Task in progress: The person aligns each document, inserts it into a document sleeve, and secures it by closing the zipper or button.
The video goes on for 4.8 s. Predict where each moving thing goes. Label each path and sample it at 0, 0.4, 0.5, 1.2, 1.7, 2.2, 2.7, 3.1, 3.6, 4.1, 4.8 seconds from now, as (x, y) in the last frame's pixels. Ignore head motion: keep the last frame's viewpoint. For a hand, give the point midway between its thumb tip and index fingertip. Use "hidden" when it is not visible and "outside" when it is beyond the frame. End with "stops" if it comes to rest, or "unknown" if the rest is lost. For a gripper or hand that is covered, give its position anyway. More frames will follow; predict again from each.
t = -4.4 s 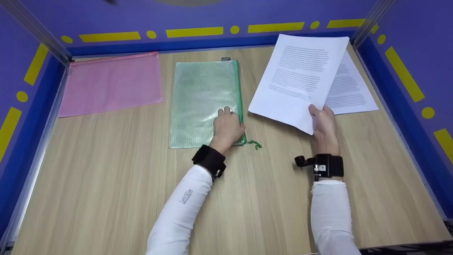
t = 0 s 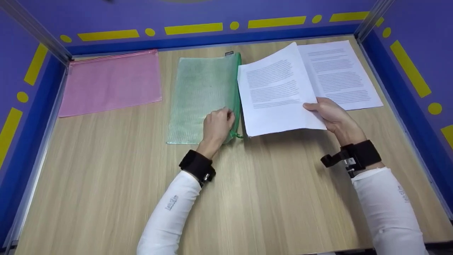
stack of printed white paper: hidden (274, 89) (274, 87) (271, 88) (271, 89) (272, 86) (269, 84) (265, 85) (263, 87) (253, 94) (248, 96)

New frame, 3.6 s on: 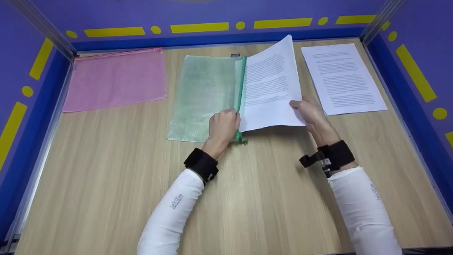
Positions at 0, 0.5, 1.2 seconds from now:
stack of printed white paper: (268, 88) (258, 94) (252, 96)
right hand: (292, 103) (278, 110) (281, 108)

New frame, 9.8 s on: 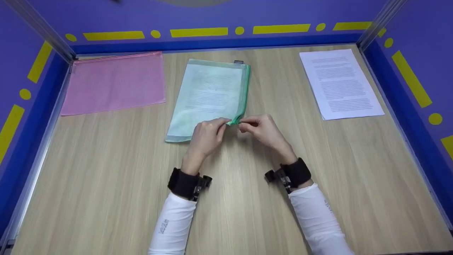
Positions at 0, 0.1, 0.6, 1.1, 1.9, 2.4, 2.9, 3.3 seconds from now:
stack of printed white paper: (208, 98) (208, 98) (208, 99) (208, 100) (229, 97) (231, 96) stops
green mesh zipper pouch: (210, 99) (210, 99) (210, 100) (210, 100) (230, 97) (233, 96) (234, 96) (236, 96)
left hand: (231, 125) (230, 126) (232, 128) (232, 128) (216, 119) (212, 118) (208, 116) (207, 116)
right hand: (241, 128) (243, 126) (248, 122) (252, 120) (269, 114) (274, 109) (279, 108) (285, 107)

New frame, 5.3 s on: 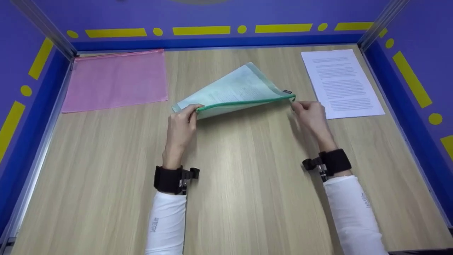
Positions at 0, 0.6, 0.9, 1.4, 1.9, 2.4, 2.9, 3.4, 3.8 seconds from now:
stack of printed white paper: hidden (238, 96) (239, 95) (241, 96) (255, 100) (248, 95) (253, 95) (264, 98) (266, 103)
green mesh zipper pouch: hidden (239, 97) (241, 96) (243, 97) (257, 102) (250, 96) (256, 96) (266, 99) (268, 103)

